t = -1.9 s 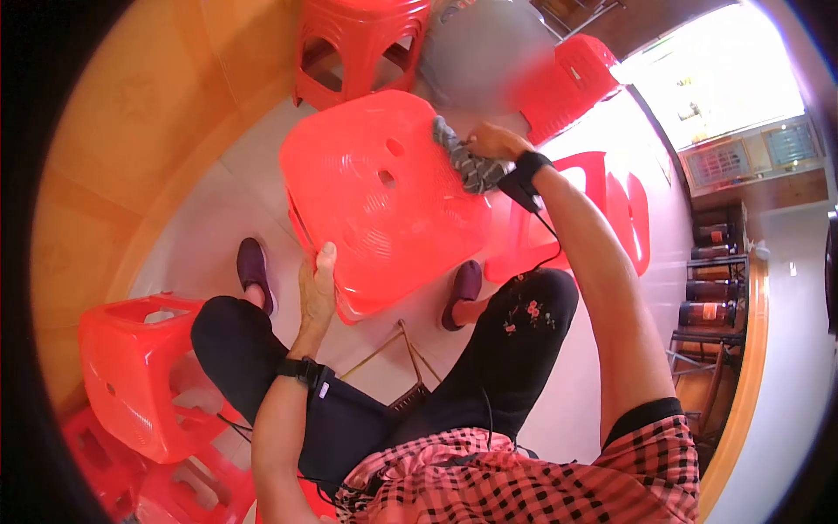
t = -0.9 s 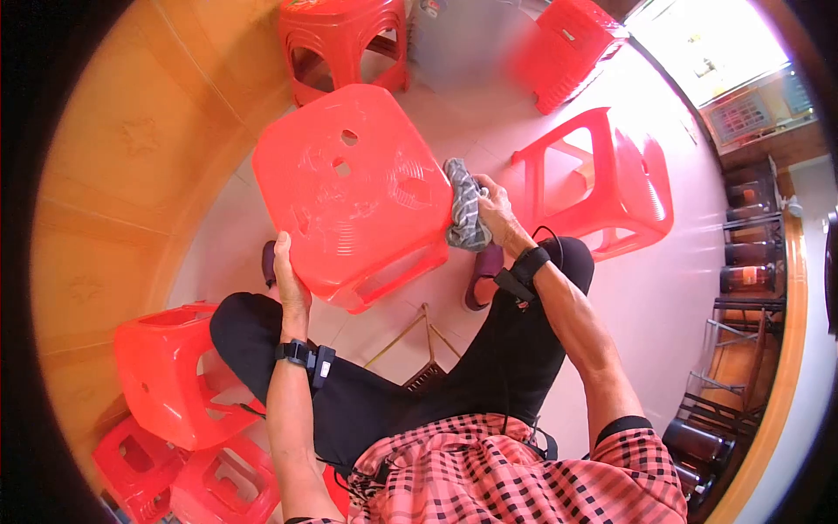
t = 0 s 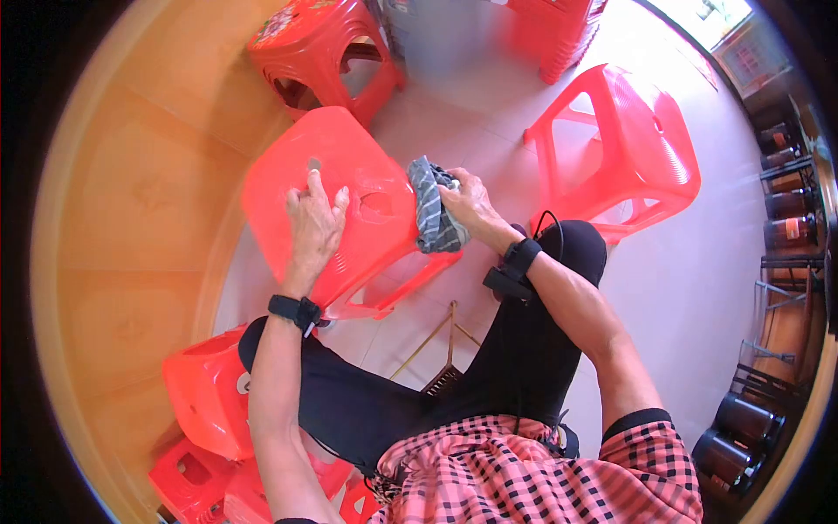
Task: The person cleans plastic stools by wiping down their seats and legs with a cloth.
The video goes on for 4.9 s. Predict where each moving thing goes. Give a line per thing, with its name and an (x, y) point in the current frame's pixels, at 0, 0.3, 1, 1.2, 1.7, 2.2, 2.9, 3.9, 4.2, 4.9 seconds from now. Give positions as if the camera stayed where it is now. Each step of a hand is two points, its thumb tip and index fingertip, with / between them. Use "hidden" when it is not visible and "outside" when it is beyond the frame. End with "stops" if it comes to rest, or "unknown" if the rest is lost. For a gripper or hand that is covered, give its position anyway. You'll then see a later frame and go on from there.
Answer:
red plastic stool: (343, 216) (349, 215) (338, 212) (335, 204) (343, 220) (334, 211) (336, 210) (328, 214) (335, 212) (326, 208)
grey striped cloth: (435, 207) (433, 208) (431, 205) (429, 205) (427, 199) (361, 132) (461, 239) (386, 263) (397, 273) (462, 220)
left hand: (343, 189)/(317, 165) (349, 214)/(323, 181) (363, 267)/(357, 221) (357, 257)/(348, 204) (314, 228)/(291, 164) (300, 201)/(275, 139) (276, 173)/(258, 122) (280, 164)/(253, 118) (275, 161)/(251, 118) (270, 154)/(245, 118)
right hand: (436, 183)/(444, 170) (435, 182)/(442, 170) (436, 185)/(445, 173) (436, 184)/(441, 174) (437, 179)/(442, 167) (365, 107)/(379, 84) (465, 221)/(482, 215) (396, 275)/(399, 250) (402, 264)/(403, 239) (451, 206)/(460, 197)

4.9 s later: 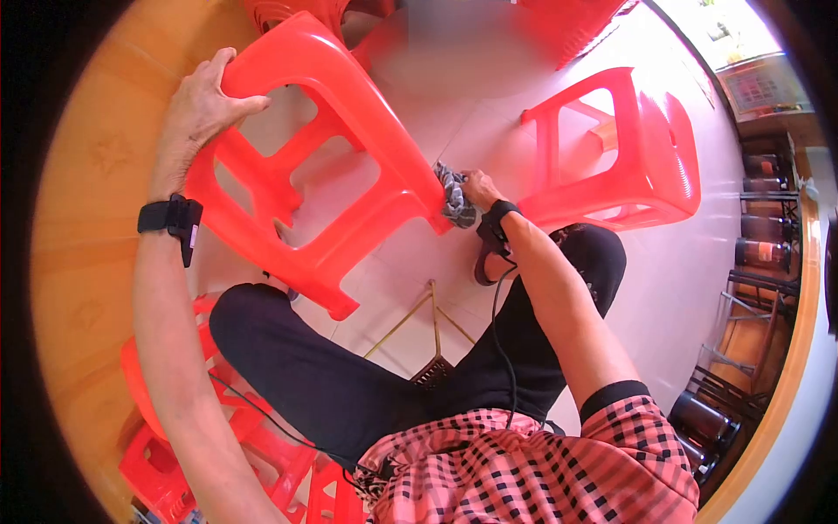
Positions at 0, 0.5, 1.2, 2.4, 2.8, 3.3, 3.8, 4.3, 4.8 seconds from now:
red plastic stool: (312, 168) (308, 171) (309, 162) (276, 170) (276, 161) (286, 164) (296, 148) (306, 149) (309, 152)
grey striped cloth: (454, 195) (434, 225) (326, 255) (243, 153) (273, 107) (209, 173) (315, 261) (439, 179) (387, 221)
left hand: (251, 95)/(229, 48) (264, 96)/(233, 46) (272, 84)/(231, 53) (194, 38)/(221, 35) (178, 121)/(192, 109) (192, 123)/(204, 106) (180, 110)/(193, 96) (180, 112)/(195, 98) (175, 107)/(194, 104)
right hand: (446, 179)/(454, 170) (441, 217)/(465, 208) (331, 269)/(347, 243) (216, 139)/(244, 93) (251, 69)/(282, 43) (192, 179)/(196, 132) (326, 277)/(312, 249) (441, 155)/(459, 136) (373, 195)/(398, 179)

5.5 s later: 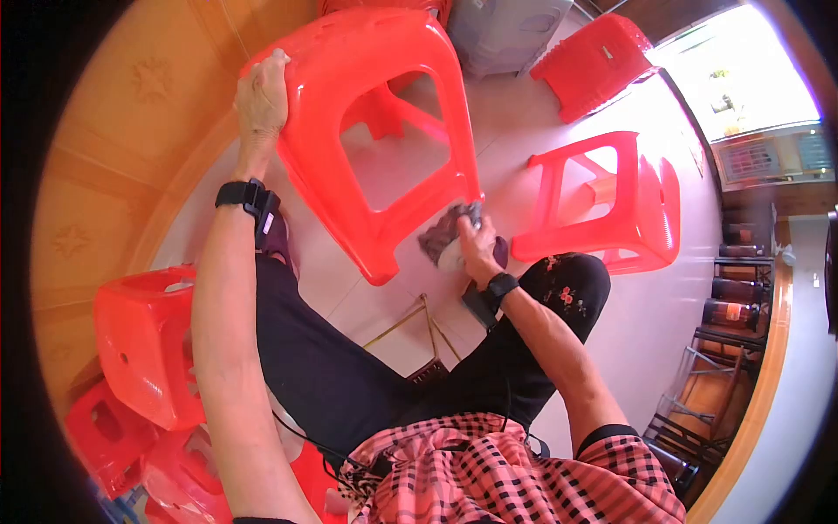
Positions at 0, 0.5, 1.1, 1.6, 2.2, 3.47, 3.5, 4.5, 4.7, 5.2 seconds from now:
red plastic stool: (373, 138) (377, 132) (404, 108) (425, 128) (431, 128) (395, 142) (394, 142) (380, 139) stops
grey striped cloth: (448, 233) (399, 288) (408, 214) (445, 245) (447, 248) (450, 239) (450, 239) (443, 234) (445, 234) (462, 210)
left hand: (278, 53)/(285, 54) (282, 43)/(290, 51) (389, 115)/(374, 99) (333, 114)/(331, 86) (438, 111)/(446, 98) (377, 103)/(364, 72) (369, 107)/(358, 73) (317, 185)/(326, 131) (309, 176)/(316, 131) (311, 159)/(328, 98)
right hand: (458, 214)/(463, 215) (399, 264)/(407, 252) (428, 176)/(423, 154) (462, 209)/(453, 194) (461, 211)/(451, 194) (452, 190)/(436, 189) (452, 189)/(437, 189) (450, 185)/(436, 188) (450, 186)/(437, 187) (483, 165)/(472, 163)

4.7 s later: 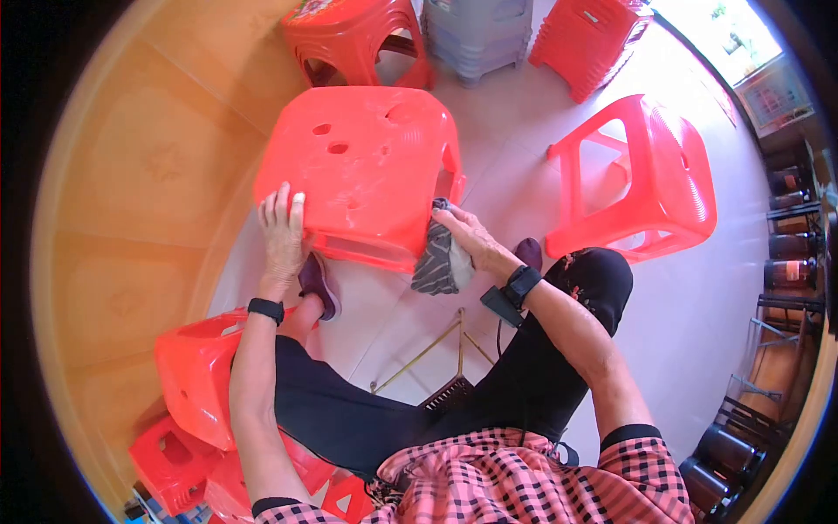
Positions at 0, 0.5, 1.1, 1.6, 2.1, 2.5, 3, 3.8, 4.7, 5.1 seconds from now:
red plastic stool: (361, 177) (359, 177) (383, 206) (377, 206) (375, 209) (385, 212) (376, 207) (361, 217) (382, 210) (380, 213)
grey striped cloth: (441, 255) (451, 229) (484, 152) (372, 130) (426, 229) (408, 112) (480, 212) (492, 213) (383, 323) (464, 194)
left hand: (308, 225)/(299, 188) (302, 214)/(293, 161) (333, 194)/(309, 143) (332, 187)/(310, 145) (333, 189)/(304, 141) (338, 193)/(310, 142) (323, 175)/(298, 130) (326, 174)/(300, 142) (327, 168)/(301, 132) (325, 163)/(300, 126)
right hand: (434, 208)/(427, 210) (461, 179)/(452, 179) (507, 116)/(518, 109) (346, 127)/(381, 99) (409, 214)/(421, 187) (399, 93)/(416, 57) (480, 198)/(495, 178) (485, 206)/(506, 195) (387, 344)/(374, 319) (465, 200)/(475, 164)

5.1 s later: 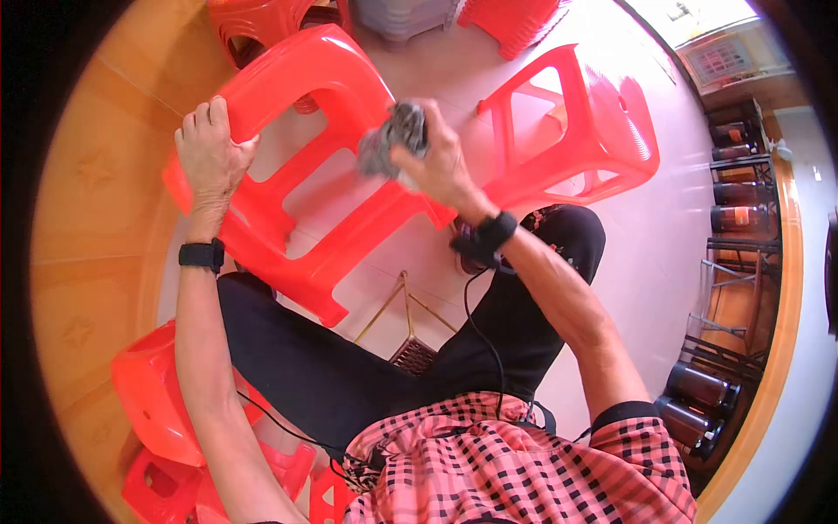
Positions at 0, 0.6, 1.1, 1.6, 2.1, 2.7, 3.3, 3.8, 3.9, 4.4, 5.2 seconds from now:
red plastic stool: (308, 173) (306, 169) (302, 179) (295, 179) (298, 176) (304, 177) (299, 178) (290, 185) (291, 182) (302, 164) (299, 184)
grey striped cloth: (393, 139) (444, 211) (446, 237) (366, 203) (314, 255) (335, 282) (352, 94) (241, 118) (202, 175) (341, 294) (422, 140)
left hand: (248, 129)/(222, 92) (241, 124)/(217, 89) (255, 132)/(228, 100) (258, 130)/(228, 105) (261, 127)/(232, 103) (277, 159)/(242, 98) (202, 153)/(212, 138) (207, 156)/(215, 134) (209, 152)/(214, 130) (198, 137)/(207, 123) (216, 151)/(203, 126)
right hand: (394, 144)/(403, 107) (450, 212)/(461, 190) (446, 217)/(457, 203) (348, 210)/(355, 186) (311, 263)/(302, 231) (310, 274)/(308, 247) (354, 59)/(356, 43) (222, 128)/(238, 98) (198, 194)/(201, 159) (346, 321)/(323, 311) (416, 130)/(433, 115)

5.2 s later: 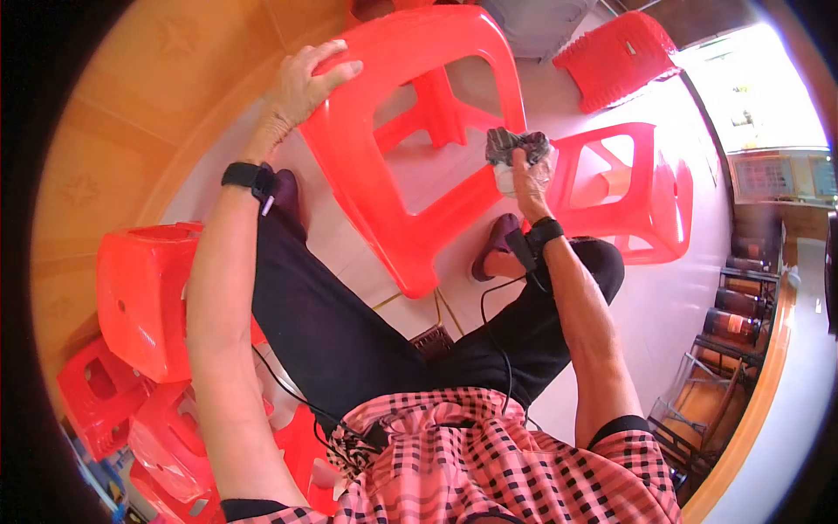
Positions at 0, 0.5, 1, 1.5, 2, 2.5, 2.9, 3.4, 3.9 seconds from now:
red plastic stool: (412, 141) (409, 130) (408, 141) (404, 140) (428, 129) (442, 116) (431, 125) (429, 138) (419, 140)
grey striped cloth: (517, 155) (407, 275) (428, 276) (400, 297) (449, 172) (428, 182) (432, 238) (431, 258) (445, 247)
left hand: (355, 70)/(341, 43) (350, 49)/(337, 32) (356, 60)/(341, 38) (362, 58)/(341, 37) (374, 62)/(354, 41) (362, 47)/(356, 46) (345, 59)/(344, 52) (349, 87)/(356, 64) (406, 86)/(404, 62)
right hand: (517, 144)/(534, 138) (419, 289)/(410, 270) (437, 286)/(433, 267) (407, 305)/(397, 285) (449, 161)/(460, 129) (398, 180)/(405, 157) (412, 245)/(415, 233) (418, 262)/(420, 252) (436, 256)/(438, 245)

